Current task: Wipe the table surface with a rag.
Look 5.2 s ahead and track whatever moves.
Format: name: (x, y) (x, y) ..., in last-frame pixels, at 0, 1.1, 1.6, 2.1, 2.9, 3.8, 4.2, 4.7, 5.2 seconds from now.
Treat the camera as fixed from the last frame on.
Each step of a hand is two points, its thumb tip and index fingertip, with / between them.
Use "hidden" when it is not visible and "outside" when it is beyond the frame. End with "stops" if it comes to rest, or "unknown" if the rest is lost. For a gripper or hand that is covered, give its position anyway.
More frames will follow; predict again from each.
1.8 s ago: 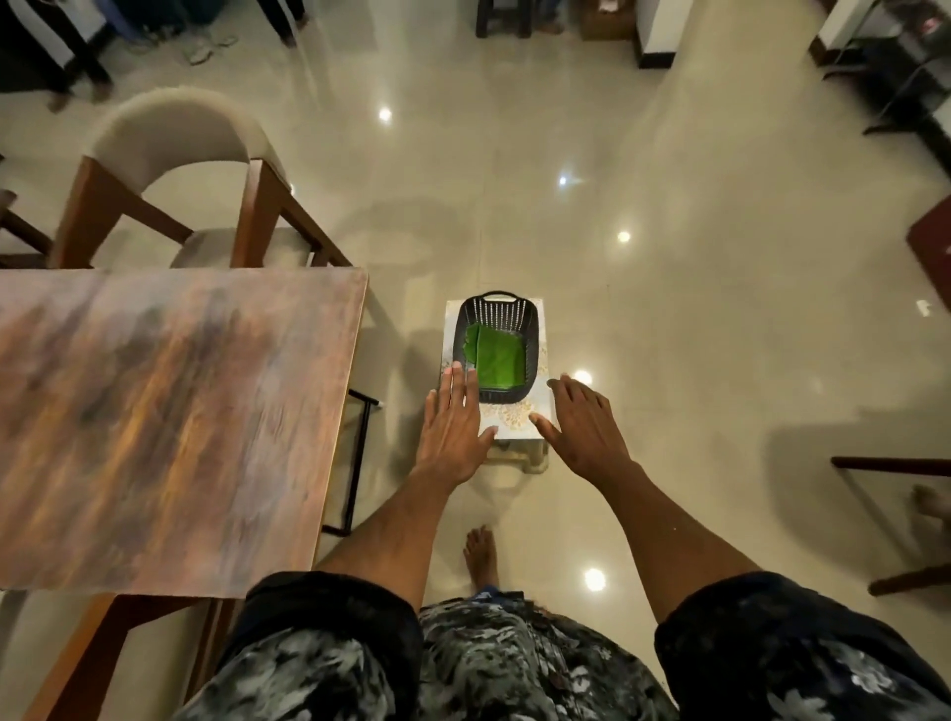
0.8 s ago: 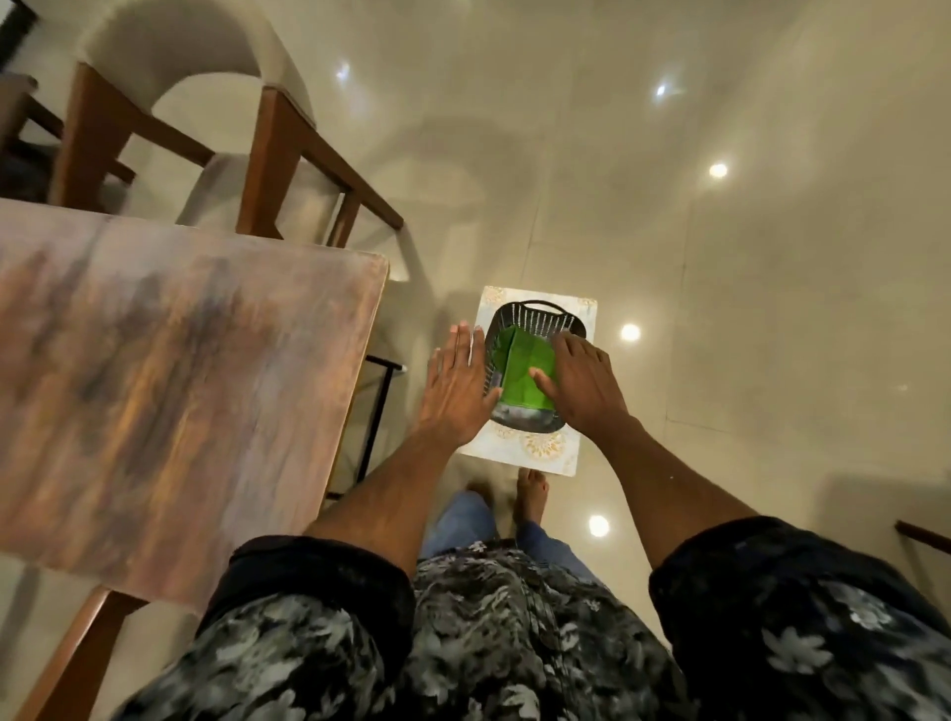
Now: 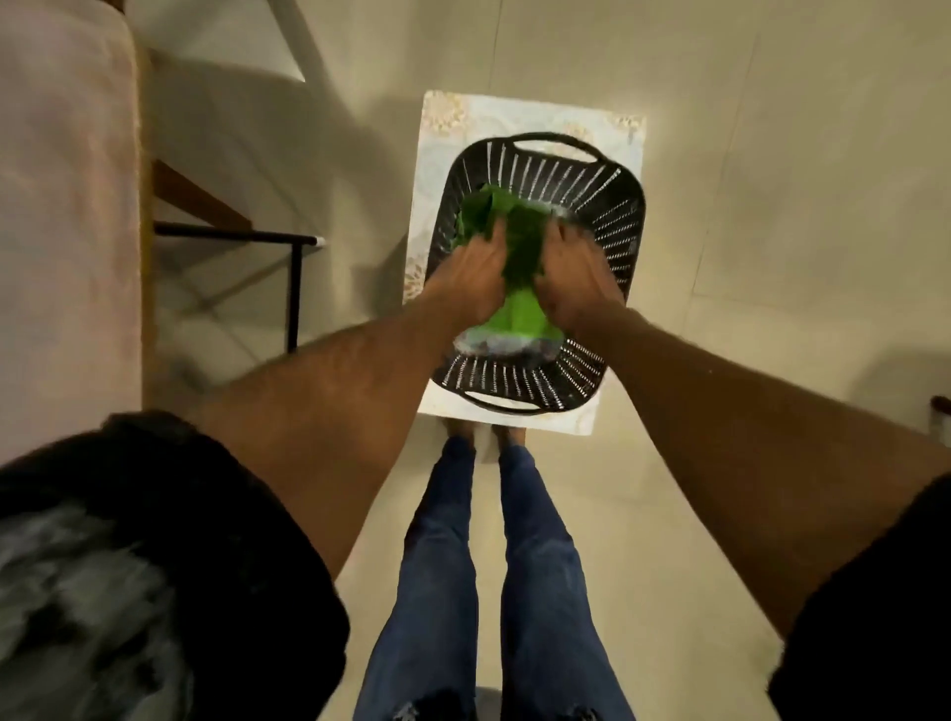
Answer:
green rag: (514, 268) (506, 283) hidden outside outside (15, 674) (90, 713) outside outside

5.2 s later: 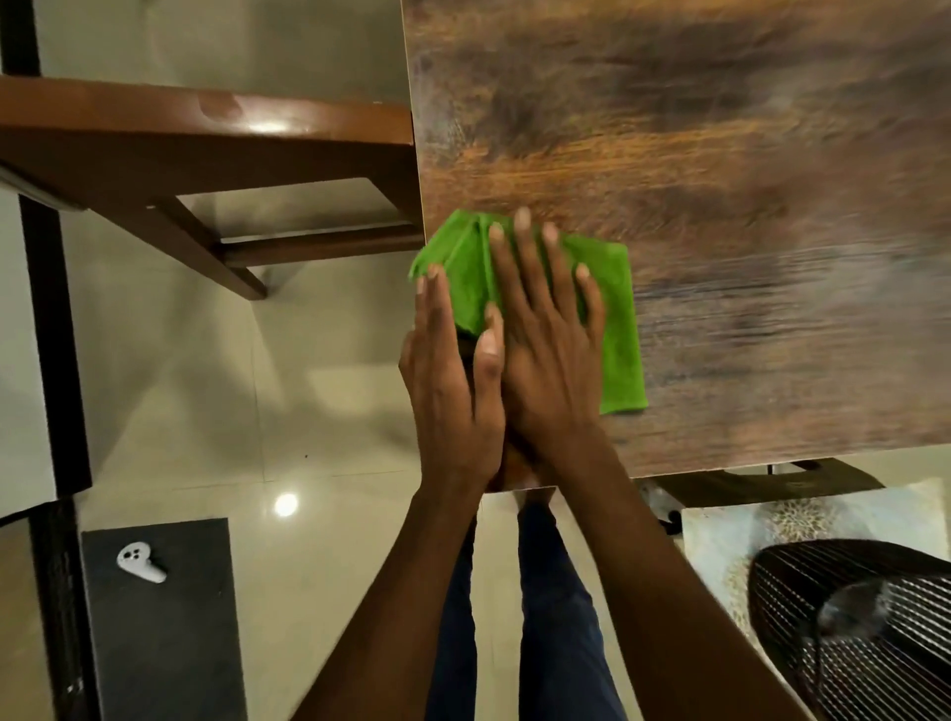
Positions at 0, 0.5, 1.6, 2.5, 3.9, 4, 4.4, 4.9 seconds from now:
green rag: (535, 306) (632, 368) (692, 294) (678, 344) (777, 306) (789, 232) (673, 394) (828, 258)
left hand: (480, 332)/(433, 277) (498, 272)/(465, 203) (569, 294)/(546, 227) (559, 297)/(542, 227) (558, 294)/(546, 226) (558, 293)/(546, 226) (556, 301)/(553, 228) (611, 299)/(602, 224)
right hand: (495, 304)/(515, 227) (595, 365)/(621, 296) (661, 286)/(695, 218) (626, 347)/(656, 275) (739, 294)/(789, 232) (757, 224)/(804, 157) (615, 416)/(656, 342) (791, 253)/(836, 181)

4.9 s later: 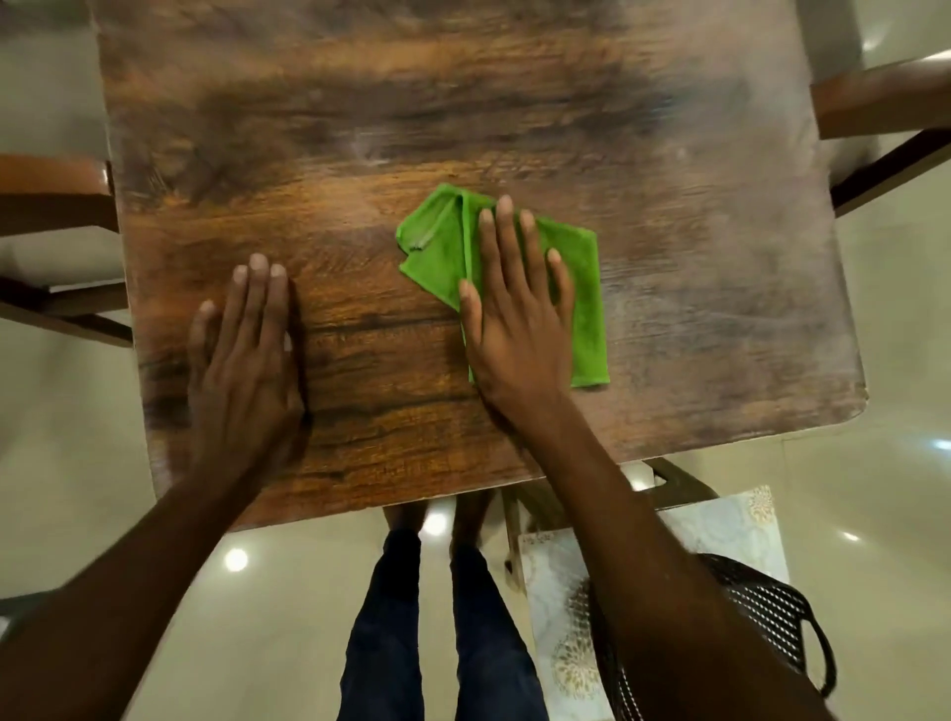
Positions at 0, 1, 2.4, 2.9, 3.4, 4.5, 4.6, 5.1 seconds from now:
green rag: (513, 282) (565, 353) (597, 331) (598, 259) (607, 207) (654, 198) (667, 252) (686, 185)
left hand: (281, 331)/(267, 261) (434, 288)/(411, 223) (434, 290)/(409, 226) (433, 292)/(411, 226) (436, 292)/(414, 225) (461, 294)/(431, 232) (530, 291)/(508, 225) (600, 286)/(585, 224)
right hand: (477, 280)/(503, 213) (529, 354)/(546, 284) (563, 337)/(584, 266) (570, 265)/(601, 199) (580, 208)/(602, 140) (622, 194)/(644, 127) (637, 254)/(659, 185) (657, 178)/(680, 110)

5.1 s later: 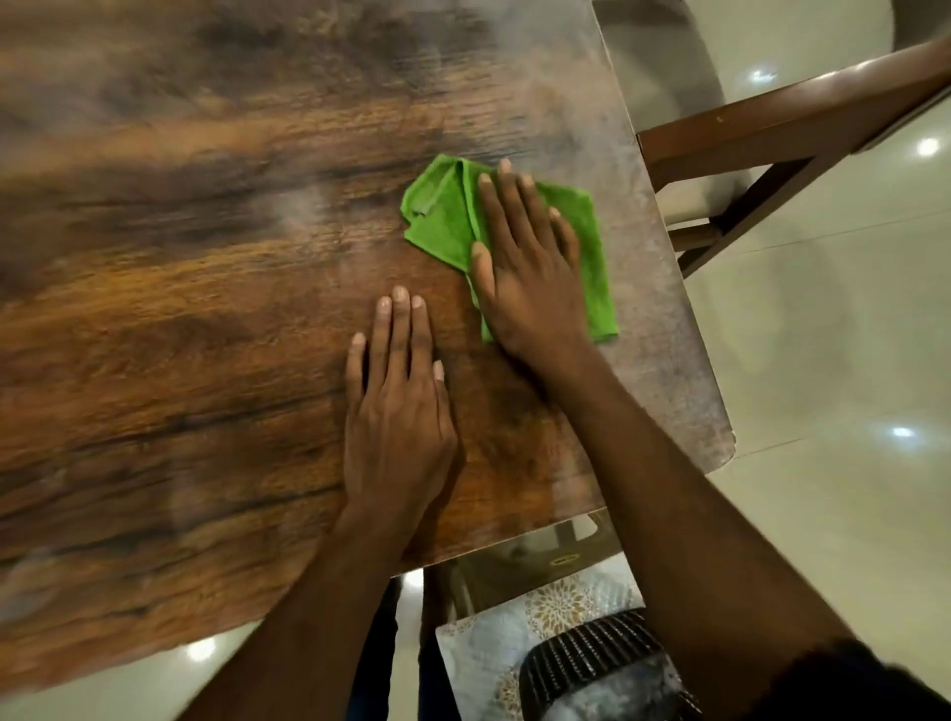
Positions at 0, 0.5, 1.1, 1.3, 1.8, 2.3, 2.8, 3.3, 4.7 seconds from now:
green rag: (517, 247) (563, 399) (595, 402) (587, 380) (618, 331) (597, 229) (621, 401) (510, 442) (652, 347)
left hand: (430, 363)/(408, 298) (437, 360)/(408, 297) (436, 362)/(410, 299) (436, 362)/(410, 299) (436, 364)/(412, 298) (434, 364)/(410, 299) (434, 361)/(408, 299) (382, 389)/(377, 325) (310, 490)/(286, 412)
right hand: (484, 242)/(497, 173) (527, 400)/(539, 326) (565, 401)/(579, 331) (557, 377)/(571, 303) (593, 330)/(612, 261) (572, 221)/(585, 156) (594, 404)/(634, 345) (462, 455)/(508, 397) (624, 356)/(670, 311)

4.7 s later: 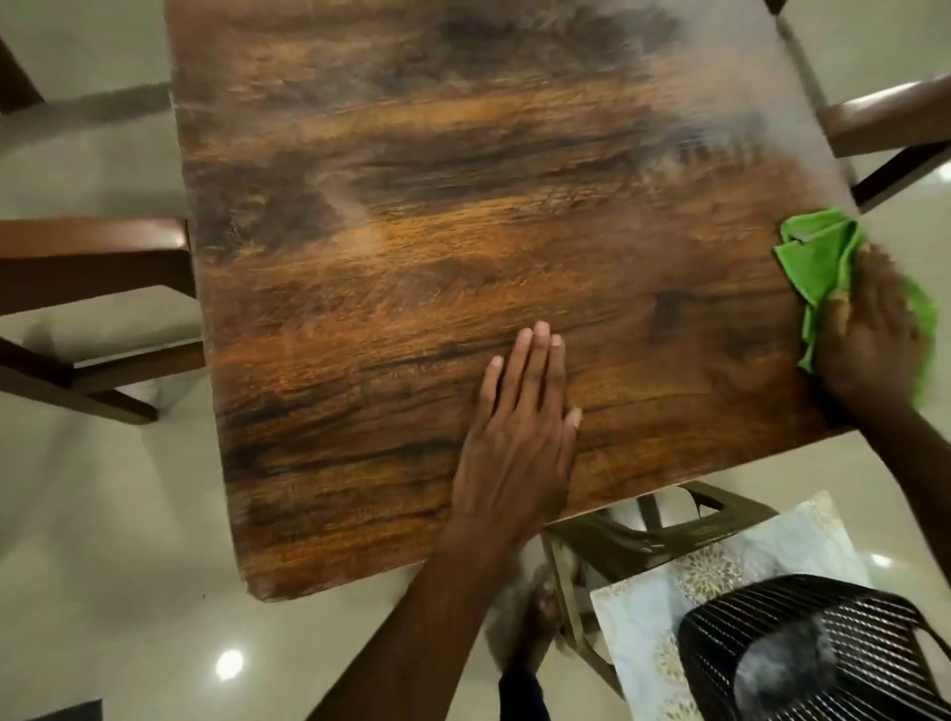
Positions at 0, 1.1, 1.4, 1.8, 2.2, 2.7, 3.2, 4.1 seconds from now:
green rag: (850, 297) (827, 345) stops
left hand: (576, 408)/(553, 339) outside unknown
right hand: (842, 297)/(876, 259) outside unknown

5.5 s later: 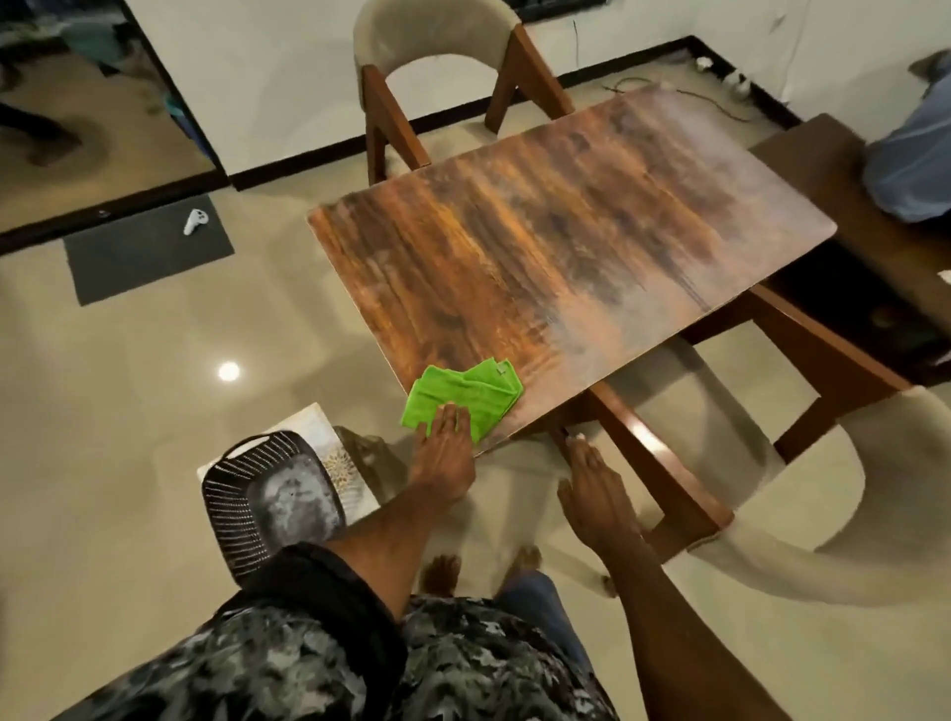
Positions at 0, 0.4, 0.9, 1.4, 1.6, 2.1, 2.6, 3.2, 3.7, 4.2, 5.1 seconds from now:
green rag: (464, 397) (458, 401) (480, 431) (436, 346) (385, 269) (461, 417) (520, 389) (536, 379) (508, 375) (469, 428) (475, 413)
left hand: (460, 448)/(458, 401) (455, 424)/(433, 391) (477, 437)/(452, 419) (430, 345)/(410, 325) (383, 277)/(362, 261) (424, 405)/(422, 386) (451, 403)/(432, 385) (461, 326)/(443, 306) (459, 325)/(443, 305) (447, 323)/(435, 304) (451, 318)/(439, 300)
right hand: (569, 475)/(579, 432) (493, 401)/(481, 371) (478, 433)/(461, 402) (428, 340)/(418, 316) (386, 269)/(375, 248) (438, 418)/(428, 385) (501, 374)/(508, 340) (550, 359)/(560, 344) (528, 390)/(510, 374) (459, 423)/(457, 382) (470, 403)/(471, 364)

